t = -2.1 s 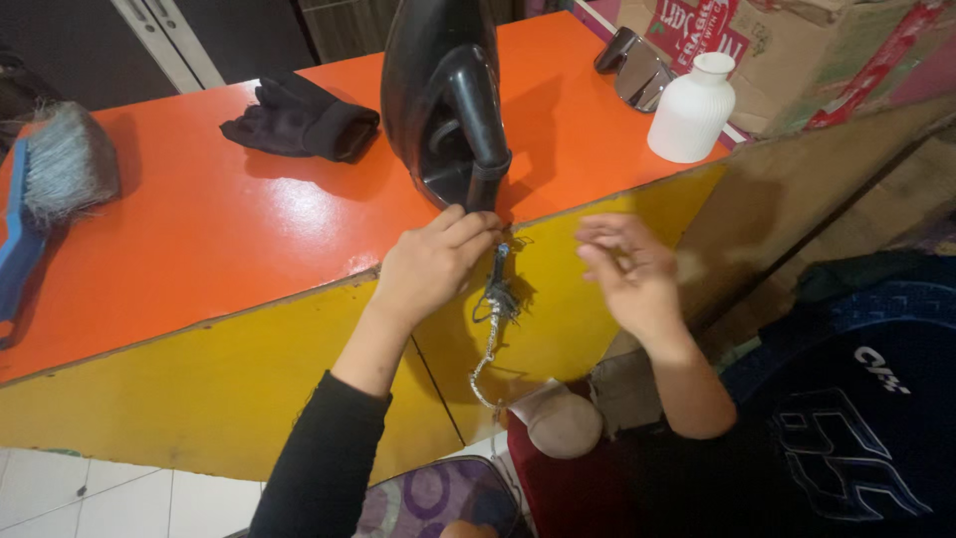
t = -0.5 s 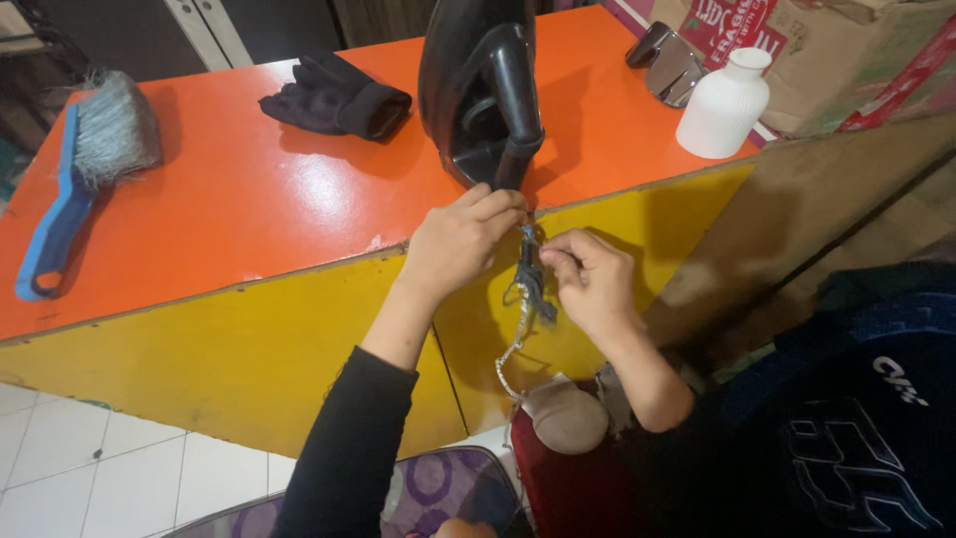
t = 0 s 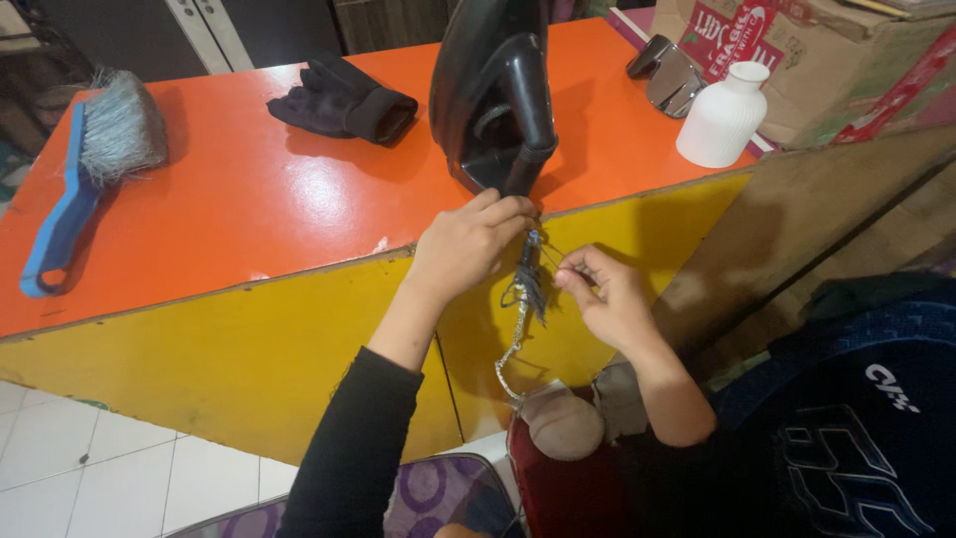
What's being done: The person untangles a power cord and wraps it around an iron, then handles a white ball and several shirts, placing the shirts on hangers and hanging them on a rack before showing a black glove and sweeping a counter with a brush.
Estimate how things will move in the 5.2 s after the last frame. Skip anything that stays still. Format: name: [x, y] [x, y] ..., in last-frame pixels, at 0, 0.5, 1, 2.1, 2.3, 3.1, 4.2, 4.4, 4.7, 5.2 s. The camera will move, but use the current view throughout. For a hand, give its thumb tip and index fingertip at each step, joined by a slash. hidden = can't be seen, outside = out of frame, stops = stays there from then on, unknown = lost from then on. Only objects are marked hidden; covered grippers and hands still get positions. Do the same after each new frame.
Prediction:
braided white power cord: [523, 314] [516, 318] [518, 323] [522, 315] [520, 314] [507, 333] [522, 329] [523, 328] [516, 328] [524, 328]
left hand: [509, 237]/[529, 222] [499, 282]/[495, 262] [524, 309]/[523, 292] [523, 338]/[524, 281] [534, 327]/[528, 285] [502, 303]/[491, 265] [488, 313]/[500, 293] [483, 306]/[494, 291] [503, 291]/[493, 275] [505, 295]/[512, 283]
right hand: [559, 277]/[563, 273] [536, 290]/[536, 280] [557, 283]/[557, 278] [565, 279]/[559, 271] [564, 283]/[548, 267] [525, 368]/[514, 352] [538, 305]/[531, 301] [535, 306]/[537, 305] [533, 310]/[531, 310] [531, 312]/[540, 290]

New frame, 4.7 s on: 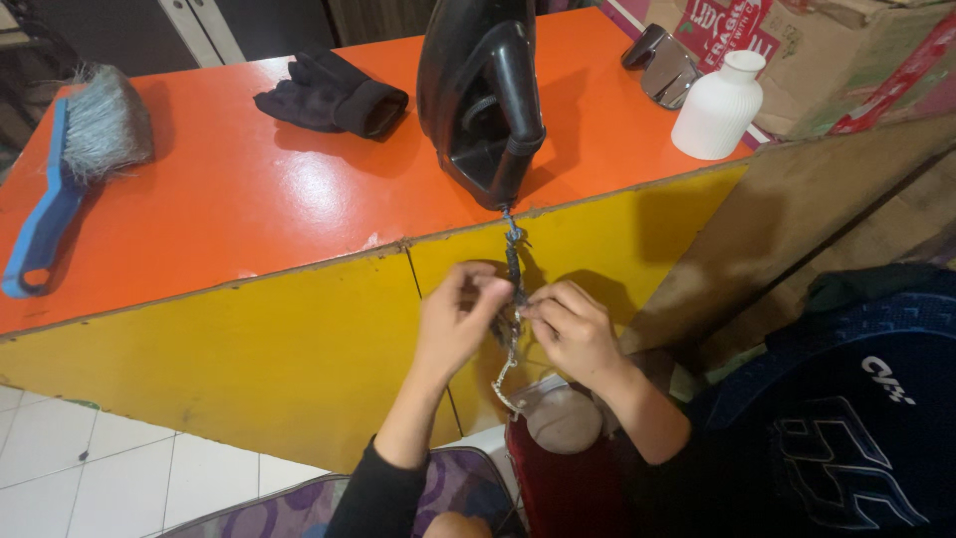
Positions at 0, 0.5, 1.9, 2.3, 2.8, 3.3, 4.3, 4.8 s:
braided white power cord: [514, 329] [522, 329] [529, 310] [519, 316] [498, 319] [503, 318] [503, 295] [514, 311]
left hand: [501, 292]/[490, 275] [502, 295]/[509, 283] [560, 371]/[547, 358] [517, 256]/[518, 249] [515, 274]/[524, 277] [509, 290]/[516, 263] [508, 302]/[510, 271] [509, 297]/[511, 280]
right hand: [531, 311]/[529, 310] [528, 313]/[538, 290] [540, 289]/[528, 295] [534, 306]/[534, 298] [573, 269]/[571, 254] [546, 275]/[551, 242] [531, 278]/[526, 262] [540, 273]/[546, 261]

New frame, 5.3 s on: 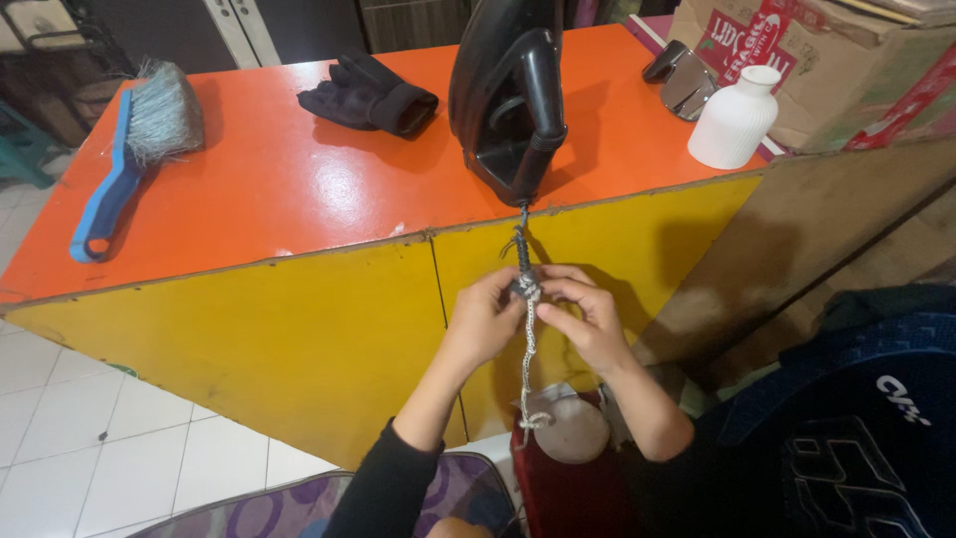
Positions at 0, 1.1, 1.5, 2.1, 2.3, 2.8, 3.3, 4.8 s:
braided white power cord: [530, 317] [517, 325] [521, 325] [526, 324] [524, 305] [530, 287] [565, 290] [605, 280]
left hand: [525, 301]/[530, 281] [525, 305]/[515, 325] [493, 303]/[502, 299] [535, 338]/[526, 320] [528, 303]/[525, 288] [506, 224]/[505, 209] [566, 269]/[574, 252] [599, 293]/[601, 259]
right hand: [542, 309]/[536, 292] [538, 328]/[533, 297] [524, 334]/[524, 321] [533, 306]/[541, 294] [558, 285]/[555, 276] [546, 322]/[521, 317] [581, 312]/[557, 303] [615, 287]/[611, 277]

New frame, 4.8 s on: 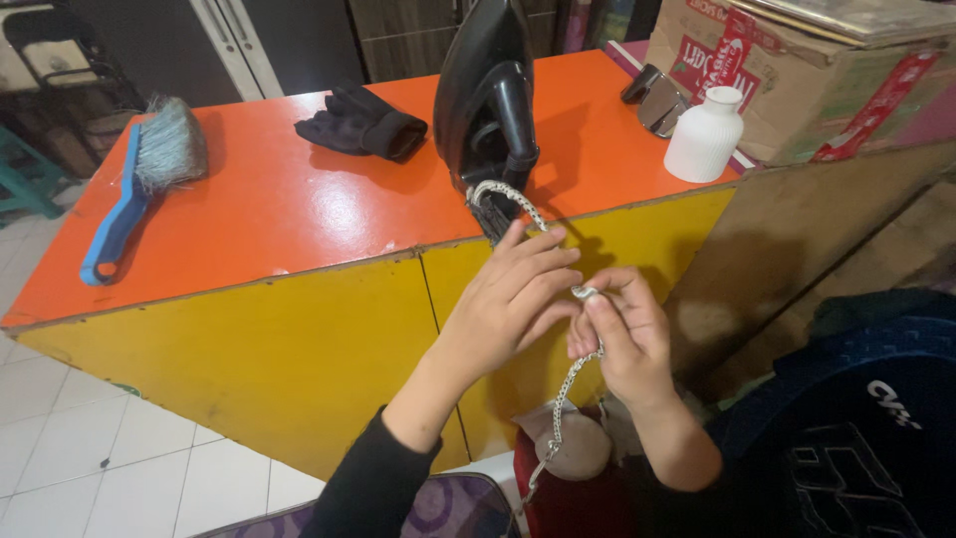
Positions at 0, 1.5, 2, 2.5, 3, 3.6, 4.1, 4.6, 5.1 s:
black clothes iron: [487, 114] [487, 114] [487, 114] [487, 114] [487, 114] [487, 114] [487, 114] [481, 105] [572, 123]
braided white power cord: [583, 294] [581, 279] [582, 259] [585, 240] [579, 238] [558, 271] [514, 350] [521, 349] [463, 261]
left hand: [576, 307]/[573, 274] [540, 202]/[548, 194] [516, 193]/[520, 184] [574, 243]/[572, 201] [565, 235]/[576, 227] [560, 279]/[559, 260] [512, 362]/[504, 344] [534, 369]/[531, 347] [407, 282]/[401, 267]
right hand: [594, 300]/[590, 291] [602, 258]/[574, 237] [595, 267]/[597, 267] [589, 258]/[600, 262] [572, 260]/[596, 253] [546, 306]/[572, 288] [529, 229]/[558, 174] [531, 190]/[539, 165] [634, 160]/[646, 126]

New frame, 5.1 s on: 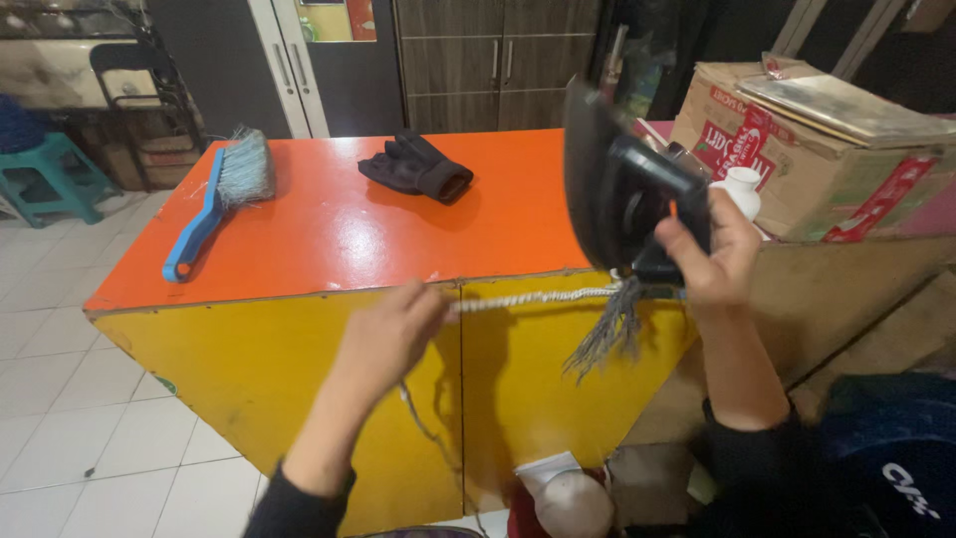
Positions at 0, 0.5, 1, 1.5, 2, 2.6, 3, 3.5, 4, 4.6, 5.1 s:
black clothes iron: [627, 187] [595, 330] [584, 211] [652, 276] outside hidden hidden outside hidden hidden outside
braided white power cord: [500, 302] [545, 207] [644, 162] [556, 379] outside outside [719, 446] [613, 524] outside [674, 459] [695, 497]
left hand: [448, 316]/[444, 302] [505, 180]/[505, 170] [493, 264]/[511, 266] [538, 448]/[542, 452] outside outside [578, 536]/outside outside [462, 526]/[431, 491] [555, 492]/[563, 492] outside
right hand: [660, 225]/[672, 198] [617, 314]/[617, 274] [662, 176]/[632, 189] [634, 206]/[651, 189] [623, 460]/[649, 422] outside [776, 479]/[722, 457] [614, 422]/[652, 343] outside [731, 477]/[674, 477] [726, 382]/[742, 338]

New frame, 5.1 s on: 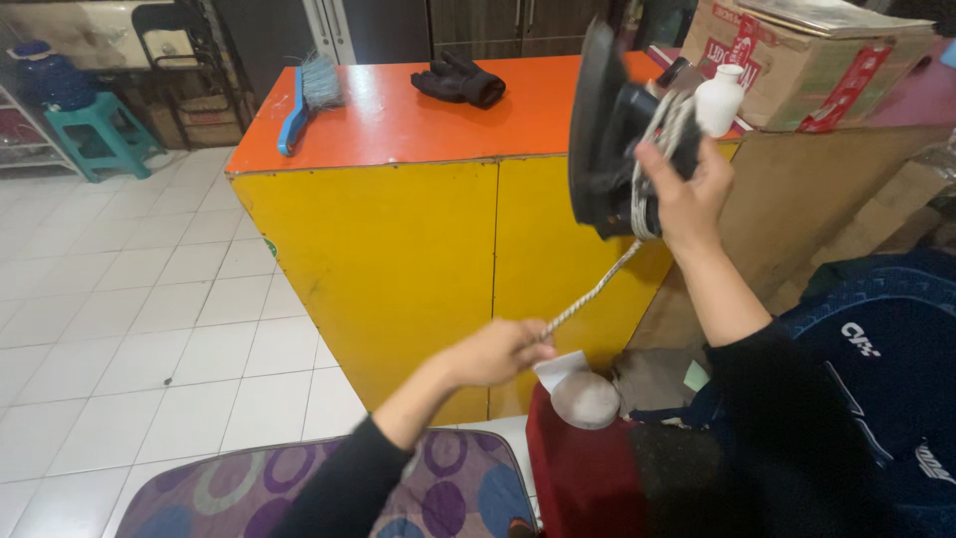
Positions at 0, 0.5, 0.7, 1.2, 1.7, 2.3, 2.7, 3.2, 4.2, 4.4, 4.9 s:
black clothes iron: [624, 142] [537, 310] [528, 344] [543, 278] [537, 212] [398, 259] [330, 318] [170, 476] outside outside hidden
braided white power cord: [627, 254] [553, 291] [559, 311] [609, 260] [594, 225] [452, 242] [365, 292] [214, 414] outside outside hidden
left hand: [554, 353]/[546, 352] [493, 259]/[494, 248] [496, 264]/[500, 251] [517, 211]/[527, 209] [448, 239]/[503, 208] [385, 253]/[416, 231] [345, 299]/[361, 276] [168, 434]/[168, 398] outside unknown
right hand: [643, 147]/[661, 127] [564, 313]/[568, 266] [563, 349]/[552, 315] [597, 267]/[578, 248] [592, 191]/[571, 192] [425, 216]/[422, 223] [320, 267]/[352, 271] [148, 429]/[119, 357] outside outside unknown

